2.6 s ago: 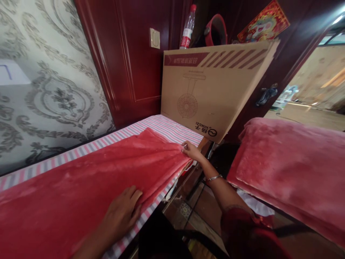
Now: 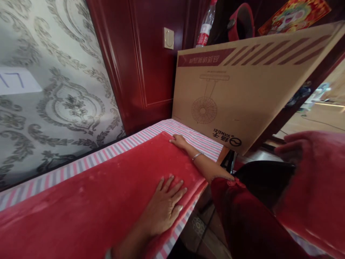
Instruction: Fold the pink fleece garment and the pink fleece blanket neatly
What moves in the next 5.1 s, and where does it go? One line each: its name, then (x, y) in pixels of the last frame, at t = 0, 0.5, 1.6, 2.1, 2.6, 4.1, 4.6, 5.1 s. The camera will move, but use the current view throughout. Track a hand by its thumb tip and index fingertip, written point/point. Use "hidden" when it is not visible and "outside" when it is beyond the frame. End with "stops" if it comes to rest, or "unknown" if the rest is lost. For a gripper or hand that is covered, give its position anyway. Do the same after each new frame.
pink fleece blanket: (86, 205) (87, 201) outside outside outside (74, 227) (79, 226) (82, 225)
left hand: (179, 205)/(188, 188) (182, 207)/(191, 193) outside/(102, 225) outside outside (30, 203)/(30, 196) unknown
right hand: (168, 140)/(170, 140) (186, 154)/(190, 156) (194, 160)/(198, 161) (195, 161)/(201, 163) (188, 159)/(194, 160) (164, 135)/(168, 136) (162, 134)/(163, 133) (165, 137)/(165, 137)

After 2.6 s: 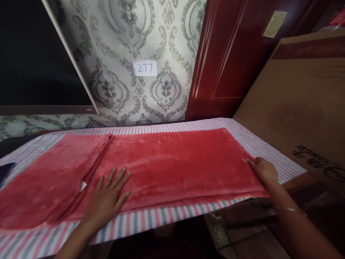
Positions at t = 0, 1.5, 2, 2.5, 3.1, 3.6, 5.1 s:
pink fleece blanket: (132, 169) (147, 159) (149, 159) (150, 160) (142, 170) (141, 170) (132, 166)
left hand: (128, 191)/(130, 174) (136, 134)/(134, 131) unknown
right hand: (245, 158)/(251, 163) (223, 127)/(225, 129) (221, 125)/(222, 125) (223, 129)/(222, 129) (223, 130)/(225, 131) (232, 139)/(235, 142) (259, 163)/(264, 160)

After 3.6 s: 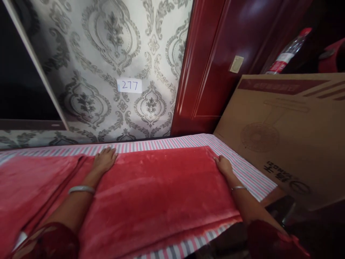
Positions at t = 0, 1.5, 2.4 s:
pink fleece blanket: (119, 198) (107, 195) (116, 201)
left hand: (116, 153)/(115, 150) (142, 213)/(147, 190) (174, 231)/(177, 227)
right hand: (215, 158)/(217, 160) (240, 184)/(244, 179) (197, 225)/(190, 215)

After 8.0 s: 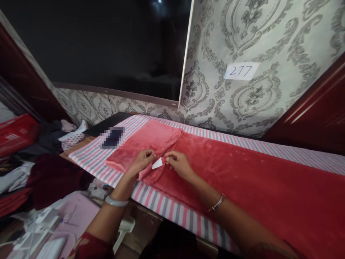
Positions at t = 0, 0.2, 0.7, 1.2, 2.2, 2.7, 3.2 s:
right hand: (167, 159)/(164, 157) (166, 160)/(163, 157) (161, 158)/(160, 160) (162, 151)/(162, 154) (167, 210)/(170, 214) outside (162, 182)/(154, 169)

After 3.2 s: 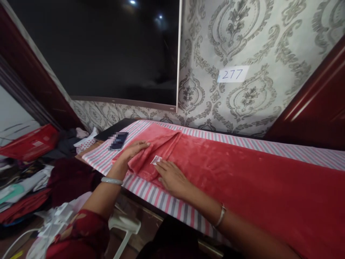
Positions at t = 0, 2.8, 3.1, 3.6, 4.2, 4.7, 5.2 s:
pink fleece blanket: (213, 174) (198, 160) (198, 160) (200, 156) (213, 159) (214, 157) (207, 156)
right hand: (159, 178)/(153, 167) outside outside outside outside outside outside

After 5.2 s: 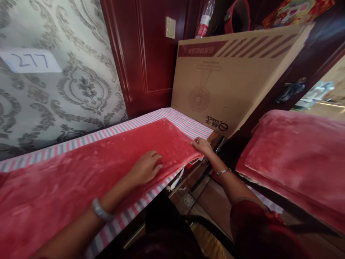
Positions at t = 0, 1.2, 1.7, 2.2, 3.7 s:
pink fleece blanket: (78, 181) outside outside outside outside
left hand: (161, 165)/(162, 160) (74, 169)/(87, 166) (69, 169)/(65, 159) (50, 180)/(44, 169) outside/(43, 239)
right hand: (192, 142)/(194, 143) (122, 146)/(110, 138) (78, 236)/(45, 232) (60, 230)/(47, 216) (119, 187)/(116, 179)

